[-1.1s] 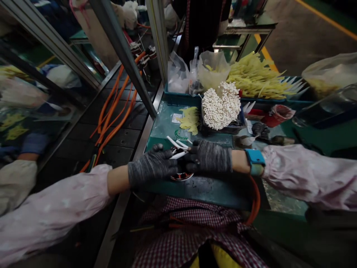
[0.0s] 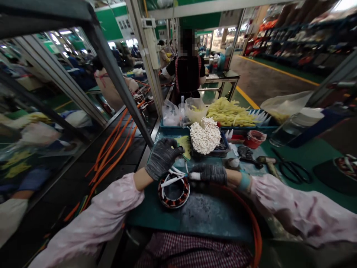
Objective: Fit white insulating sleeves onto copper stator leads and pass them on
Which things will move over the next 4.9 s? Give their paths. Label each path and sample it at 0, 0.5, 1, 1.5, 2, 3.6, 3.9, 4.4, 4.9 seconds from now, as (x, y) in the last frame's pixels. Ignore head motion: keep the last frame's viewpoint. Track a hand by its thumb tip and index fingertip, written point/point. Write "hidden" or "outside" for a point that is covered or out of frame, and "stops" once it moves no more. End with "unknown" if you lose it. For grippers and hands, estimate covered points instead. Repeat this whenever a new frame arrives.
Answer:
left hand: (178, 153)/(181, 150) (190, 173)/(189, 168) (189, 159)/(182, 137) (187, 159)/(186, 154) (203, 168)/(207, 164) (181, 163)/(181, 163) (180, 144)/(174, 143) unknown
right hand: (186, 176)/(191, 181) (194, 175)/(193, 165) (198, 170)/(194, 165) (184, 150)/(183, 151) (211, 165)/(203, 161) (198, 171)/(189, 165) (192, 177)/(186, 175) (187, 188)/(184, 183) (203, 166)/(193, 167)

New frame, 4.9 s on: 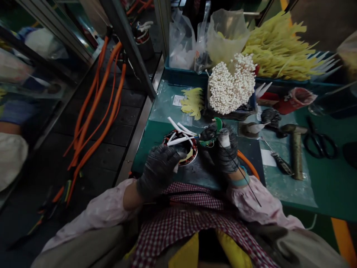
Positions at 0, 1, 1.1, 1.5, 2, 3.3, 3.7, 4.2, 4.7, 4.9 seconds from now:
copper stator with white sleeves and orange cable: (181, 148) (177, 149) (180, 154) (182, 159) (190, 161) (188, 164) (193, 162) (200, 160) (197, 159) (198, 158)
left hand: (175, 159)/(184, 157) (177, 161)/(178, 129) (178, 170)/(181, 136) (179, 179)/(177, 148) (184, 177)/(198, 152) (196, 182)/(177, 154) (202, 177)/(184, 153) (203, 174)/(189, 151) (202, 172)/(186, 148) (203, 171)/(188, 147)
right hand: (221, 129)/(205, 129) (175, 163)/(171, 157) (179, 170)/(171, 165) (181, 178)/(171, 174) (197, 169)/(194, 149) (194, 176)/(191, 155) (208, 172)/(209, 146) (210, 170)/(202, 160) unknown

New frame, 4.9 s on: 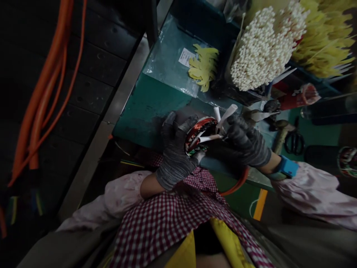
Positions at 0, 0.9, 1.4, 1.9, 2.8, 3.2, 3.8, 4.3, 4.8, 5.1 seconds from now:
copper stator with white sleeves and orange cable: (200, 134) (201, 137) (202, 135) (200, 138) (197, 137) (186, 112) (184, 111) (186, 115) stops
thin white cable tie: hidden hidden hidden hidden hidden hidden hidden (267, 81) (241, 111) (220, 136)
left hand: (198, 149)/(195, 118) (197, 153)/(197, 125) (198, 152)/(198, 122) (197, 154)/(198, 126) (198, 151)/(191, 124) (186, 123)/(183, 90) (174, 133)/(186, 130) (188, 133)/(188, 129) (191, 133)/(190, 128) (192, 135)/(190, 130)
right hand: (218, 147)/(220, 138) (209, 151)/(205, 142) (205, 148)/(208, 131) (205, 147)/(209, 121) (198, 145)/(211, 116) (194, 121)/(186, 115) (198, 121)/(194, 117) (262, 82)/(261, 81) unknown

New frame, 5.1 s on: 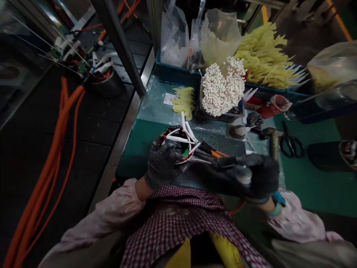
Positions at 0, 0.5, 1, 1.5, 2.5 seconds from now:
thin white cable tie: (205, 161) (183, 152) (188, 168) (186, 160) (175, 163)
right hand: (225, 164)/(217, 163) (185, 152)/(184, 150) (184, 153)/(181, 155) (185, 154)/(181, 153) (175, 134)/(169, 133)

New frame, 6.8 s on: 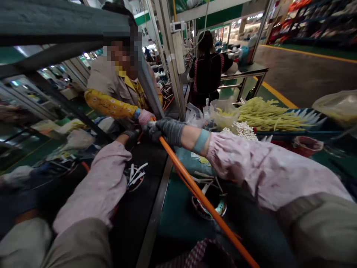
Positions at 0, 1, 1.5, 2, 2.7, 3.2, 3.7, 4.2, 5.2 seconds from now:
copper stator with white sleeves and orange cable: (137, 136) (119, 179) (106, 212) stops
thin white cable tie: hidden hidden hidden hidden hidden (224, 145) (241, 211) (232, 213) (218, 215)
right hand: (142, 124)/(143, 121) (265, 200)/(248, 186) (318, 180)/(308, 174) (267, 199)/(256, 192) (233, 154)/(229, 148) (229, 150)/(225, 148) (263, 203)/(258, 202) unknown

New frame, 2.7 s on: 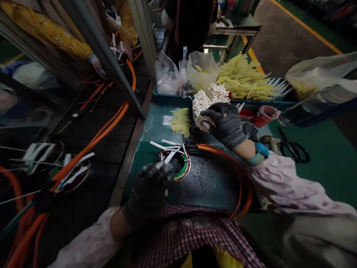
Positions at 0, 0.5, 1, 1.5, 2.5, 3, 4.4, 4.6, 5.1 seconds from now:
copper stator with white sleeves and orange cable: (174, 164) (176, 161) (177, 160) (177, 161) (175, 162) (181, 158) (175, 161) (179, 161) (173, 160)
thin white cable tie: hidden (196, 111) (200, 172) (192, 174) (181, 177) (178, 181) (182, 180) (182, 176) (199, 149)
left hand: (162, 181)/(174, 177) (178, 176)/(174, 175) (181, 174)/(175, 173) (180, 178)/(177, 173) (180, 181)/(176, 174) (185, 180)/(181, 174) (184, 180)/(178, 172) (183, 180)/(179, 173) (179, 174)/(176, 176)
right hand: (204, 121)/(201, 115) (200, 116)/(197, 115) (220, 164)/(216, 163) unknown

